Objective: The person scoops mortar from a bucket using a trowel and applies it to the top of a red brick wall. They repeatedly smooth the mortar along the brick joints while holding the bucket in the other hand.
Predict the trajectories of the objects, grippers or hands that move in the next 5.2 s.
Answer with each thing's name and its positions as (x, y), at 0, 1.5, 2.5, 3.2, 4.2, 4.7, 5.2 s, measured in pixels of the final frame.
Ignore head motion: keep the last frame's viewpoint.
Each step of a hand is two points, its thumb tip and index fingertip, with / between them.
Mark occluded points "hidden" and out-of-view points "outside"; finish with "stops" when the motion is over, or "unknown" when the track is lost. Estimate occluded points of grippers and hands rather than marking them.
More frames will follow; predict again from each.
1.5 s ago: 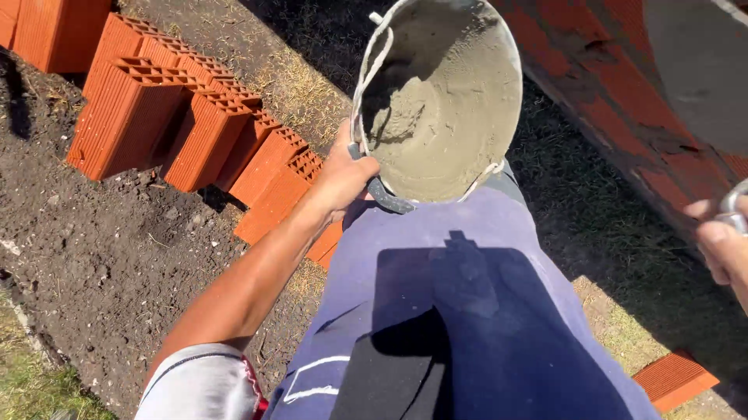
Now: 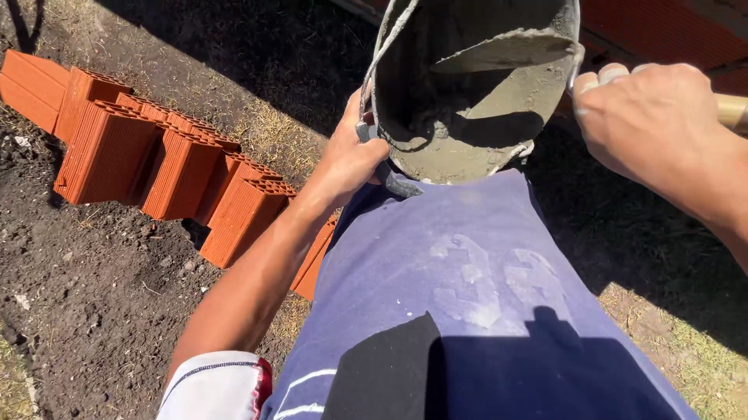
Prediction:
gray mortar bucket with rope handle: (470, 79) outside outside outside outside outside outside
trowel with wooden handle: (520, 51) outside outside outside outside outside outside
left hand: (378, 145)/(379, 80) (306, 38)/(309, 5) outside outside (284, 41)/(285, 9) (302, 71)/(295, 32) (300, 56)/(293, 18)
right hand: (607, 101)/(611, 110) outside outside outside outside outside outside

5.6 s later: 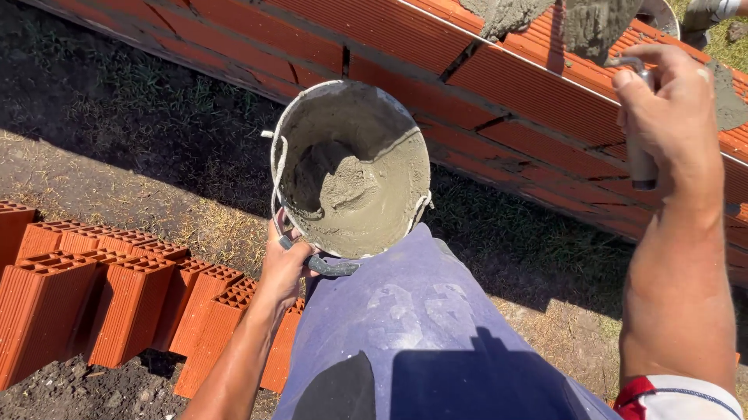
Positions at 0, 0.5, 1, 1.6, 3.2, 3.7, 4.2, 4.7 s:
gray mortar bucket with rope handle: (351, 169) (355, 162) (344, 136) (374, 168) (426, 218) (566, 279) (585, 295) (510, 307)
trowel with wooden handle: (596, 29) (531, 27) (527, 8) outside outside (628, 268) (654, 253) (599, 154)
left hand: (311, 248)/(297, 209) (314, 241)/(297, 200) (300, 212)/(288, 175) (352, 247)/(326, 214) (423, 300)/(382, 272) (559, 360)/(520, 325) (573, 374)/(529, 342) (532, 388)/(476, 368)
right hand: (630, 75)/(620, 74) (566, 56)/(559, 74) (560, 52)/(555, 74) (604, 36)/(593, 60) outside (683, 308)/(672, 313) (675, 307)/(666, 316) (611, 201)/(611, 203)

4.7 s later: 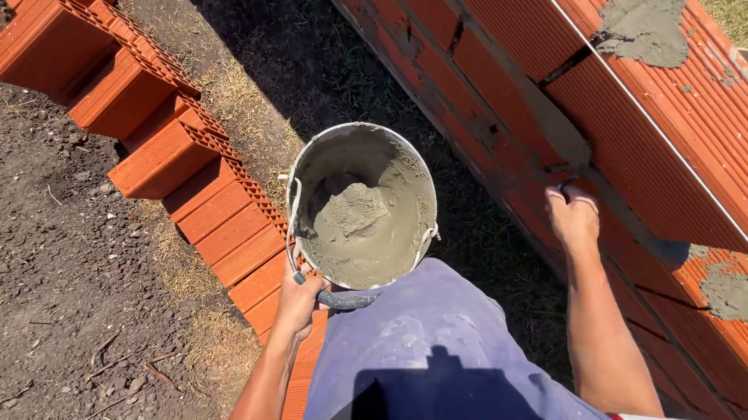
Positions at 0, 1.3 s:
gray mortar bucket with rope handle: (362, 207) (354, 164)
trowel with wooden handle: (561, 138) (615, 239)
left hand: (326, 280)/(298, 241) (300, 233)/(295, 189)
right hand: (547, 195)/(552, 205) (577, 278)/(581, 288)

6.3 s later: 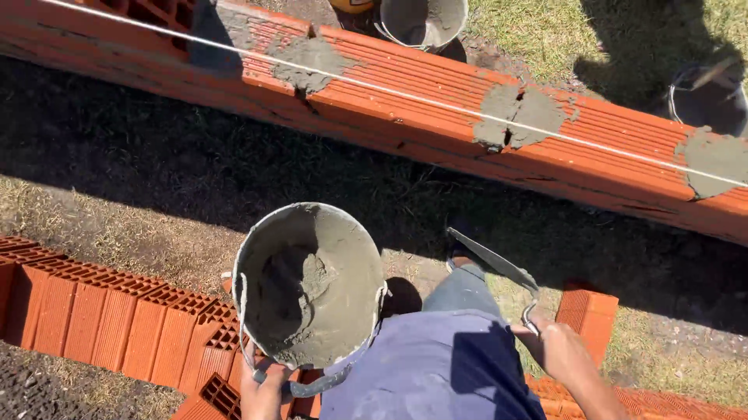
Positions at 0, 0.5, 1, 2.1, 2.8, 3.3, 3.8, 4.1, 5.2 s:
gray mortar bucket with rope handle: (310, 286) (357, 295) (401, 303) (525, 354) (501, 345) (536, 333) (525, 325) (509, 325) (529, 342)
trowel with wooden handle: (500, 264) (554, 235) (531, 221) (462, 260) (499, 332) (504, 311) (478, 270) (492, 303) (482, 260)
right hand: (514, 328)/(531, 335) (587, 275)/(583, 279) (581, 269)/(584, 265) (521, 266)/(535, 246) (549, 305)/(555, 291) (558, 297)/(560, 281) (535, 268)/(552, 261) (550, 284)/(556, 271) (550, 271)/(549, 253)

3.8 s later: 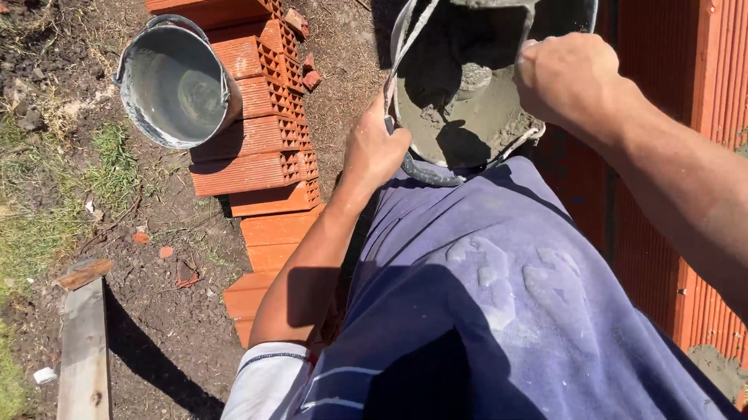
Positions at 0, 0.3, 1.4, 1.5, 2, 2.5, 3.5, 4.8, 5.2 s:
gray mortar bucket with rope handle: (479, 72) (473, 52) (474, 62) (469, 59) (493, 83) (504, 43) outside outside outside
trowel with wooden handle: (514, 6) (466, 67) (515, 27) (496, 69) (521, 104) (466, 94) (747, 59) outside outside
left hand: (396, 134)/(386, 99) (388, 150)/(375, 111) (392, 153)/(379, 97) (398, 152)/(381, 93) (417, 150)/(407, 85) (418, 128)/(404, 74) outside outside outside
right hand: (535, 78)/(544, 100) (517, 110)/(527, 121) (529, 108)/(542, 109) (520, 131)/(528, 129) (547, 140)/(575, 163) (517, 137)/(506, 153) (619, 111)/(624, 121) (645, 3)/outside (637, 1)/outside

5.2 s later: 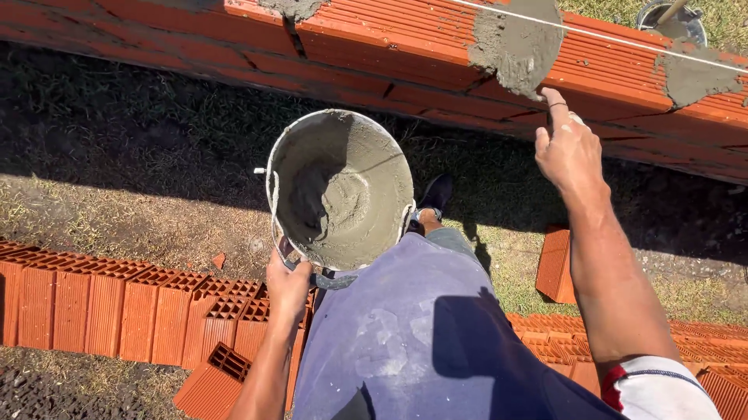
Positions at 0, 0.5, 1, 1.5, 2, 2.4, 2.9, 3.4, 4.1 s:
trowel with wooden handle: (528, 49) (544, 48) (528, 50) (537, 48) (528, 47) (527, 51) (526, 51) (523, 46) (546, 62)
left hand: (305, 264)/(298, 242) (306, 262)/(294, 237) (303, 262)/(292, 239) (300, 264)/(289, 239) (300, 263)/(292, 239) (298, 263)/(281, 239) (294, 261)/(280, 234) (293, 260)/(281, 236) (298, 257)/(288, 234)
right hand: (538, 129)/(546, 86) (551, 128)/(561, 86) (543, 132)/(548, 89) (547, 134)/(553, 93) (548, 133)/(554, 91) (547, 136)/(554, 93) (542, 134)/(550, 92) (540, 128)/(546, 85) (559, 141)/(565, 101)

